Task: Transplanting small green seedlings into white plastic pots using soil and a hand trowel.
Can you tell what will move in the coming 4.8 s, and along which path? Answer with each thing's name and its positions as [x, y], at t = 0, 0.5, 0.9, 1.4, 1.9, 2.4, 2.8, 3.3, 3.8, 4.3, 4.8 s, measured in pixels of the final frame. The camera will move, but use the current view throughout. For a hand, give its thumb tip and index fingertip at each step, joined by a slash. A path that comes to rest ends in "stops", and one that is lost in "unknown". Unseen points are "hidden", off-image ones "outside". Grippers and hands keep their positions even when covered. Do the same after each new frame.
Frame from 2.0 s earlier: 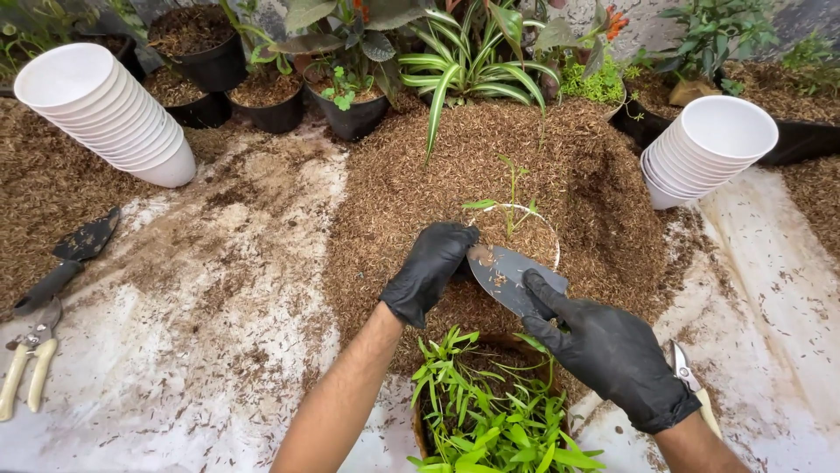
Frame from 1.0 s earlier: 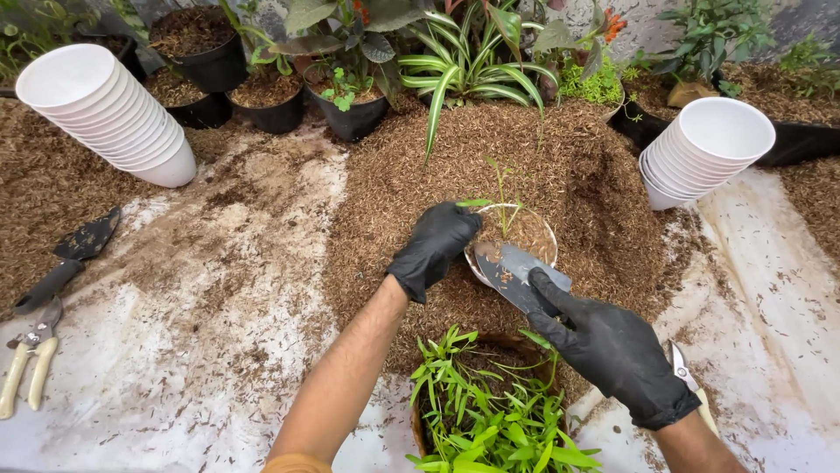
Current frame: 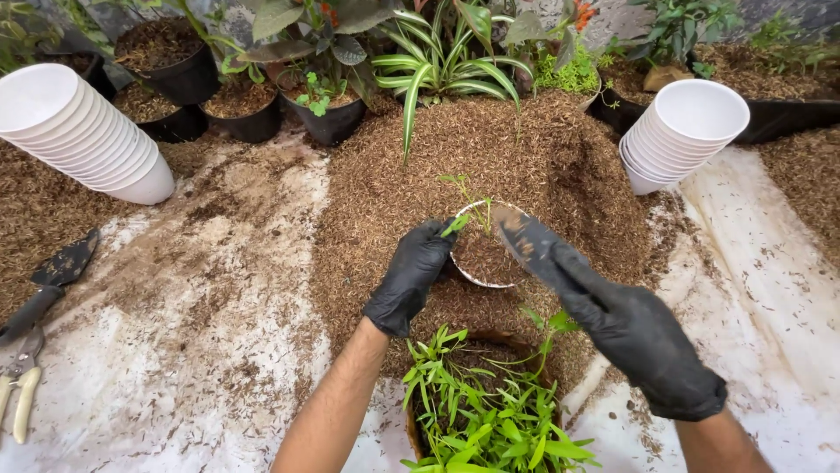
black hand trowel: [549, 263] [617, 295] [577, 279] [569, 274] [581, 283] [592, 293] stops
white plastic pot with seedling: [492, 244] [495, 244] [494, 237] [494, 237] [491, 243] [416, 218] [300, 196] [249, 175] [229, 174] [224, 161] [219, 153]
left hand: [459, 225]/[462, 238] [461, 239]/[453, 252] [458, 240]/[454, 253] [462, 239]/[458, 250] [454, 236]/[457, 247] [376, 214]/[380, 217] [264, 191]/[268, 194] [217, 175]/[227, 183] [208, 176]/[202, 188] [229, 169]/[202, 169] [220, 160]/[193, 155]
right hand: [565, 289]/[558, 252] [629, 317]/[635, 326] [584, 297]/[582, 289] [561, 283]/[560, 269] [543, 252]/[539, 245] [499, 234]/[495, 223] [474, 244]/[468, 231] stops

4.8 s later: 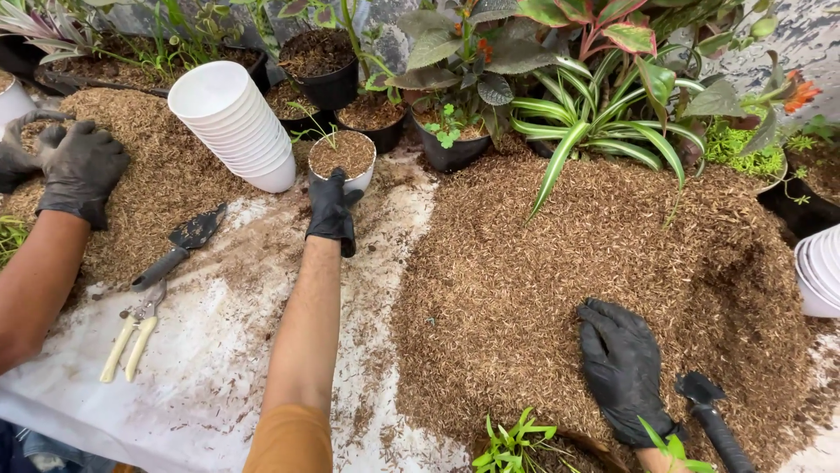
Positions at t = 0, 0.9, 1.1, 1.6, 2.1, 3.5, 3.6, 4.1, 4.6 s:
black hand trowel: [709, 414] [709, 414] [709, 414] [702, 401] [696, 388] [631, 358] [586, 357] [595, 376] [637, 371]
left hand: [341, 168]/[319, 158] [520, 283]/[521, 269] [591, 330]/[593, 287] [608, 397]/[606, 325] [601, 370]/[604, 320] [527, 291]/[548, 263] [525, 290]/[543, 262] [525, 298]/[543, 259] [495, 272]/[536, 254]
right hand: [584, 324]/[582, 308] [591, 323]/[587, 312] [623, 321]/[614, 307] [686, 403]/[689, 387] [697, 415]/[699, 398] [635, 412]/[639, 368] [601, 408]/[604, 369] [625, 434]/[619, 388] [661, 431]/[661, 390]

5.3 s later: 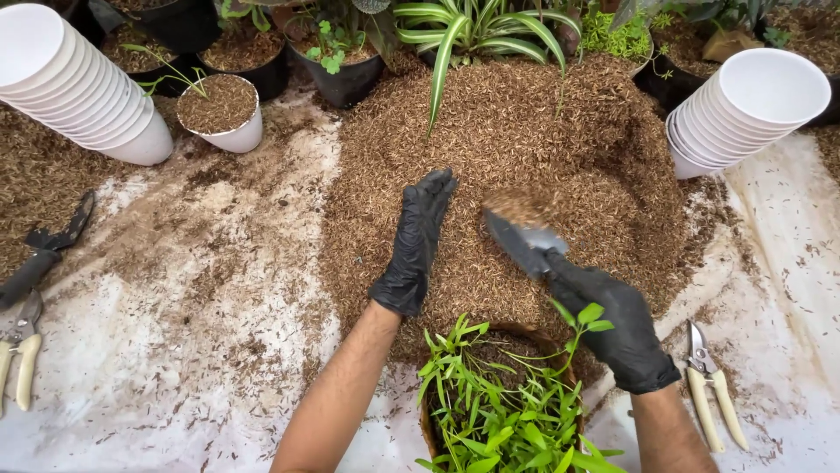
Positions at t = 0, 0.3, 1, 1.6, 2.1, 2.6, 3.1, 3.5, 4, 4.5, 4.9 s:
black hand trowel: [538, 256] [511, 263] [524, 242] [520, 250] [547, 233] [559, 232] [616, 219] [678, 229] [626, 223] [684, 288] [637, 282]
left hand: [402, 191]/[438, 169] [390, 192]/[426, 169] [415, 200]/[436, 177] [429, 201]/[446, 177] [442, 202]/[452, 179] [448, 205]/[459, 182] [451, 204]/[459, 183] [488, 214]/[481, 186] [511, 241]/[503, 197] stops
right hand: [556, 293]/[551, 259] [534, 293]/[521, 263] [544, 268]/[534, 246] [529, 272]/[521, 248] [556, 258]/[558, 239] [567, 266]/[568, 244] [624, 247]/[617, 237] [672, 258]/[682, 240] [625, 261]/[625, 244] [702, 334]/[707, 312] [641, 313]/[638, 295]

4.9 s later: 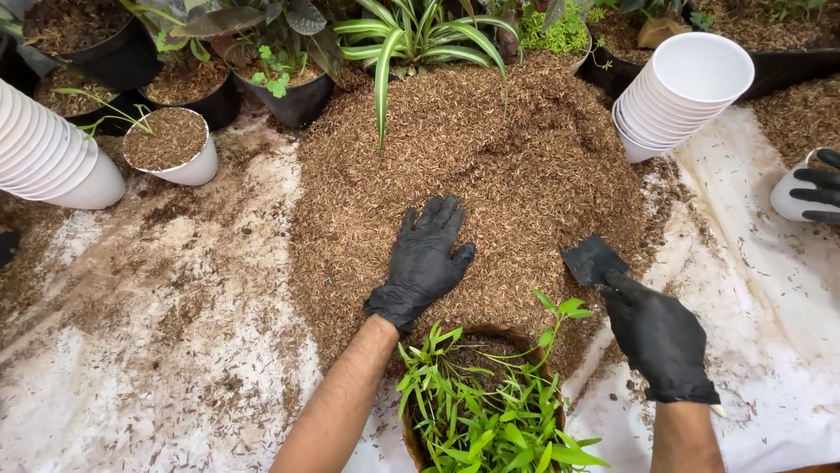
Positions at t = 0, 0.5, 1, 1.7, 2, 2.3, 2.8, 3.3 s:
black hand trowel: [601, 268] [620, 285] [589, 258] [606, 285] stops
right hand: [608, 298]/[604, 280] [629, 316]/[625, 296] [592, 273]/[587, 263] [478, 264]/[481, 216] [459, 257]/[465, 212] [462, 257]/[462, 214] [532, 196]/[534, 165] [675, 107]/[675, 97]

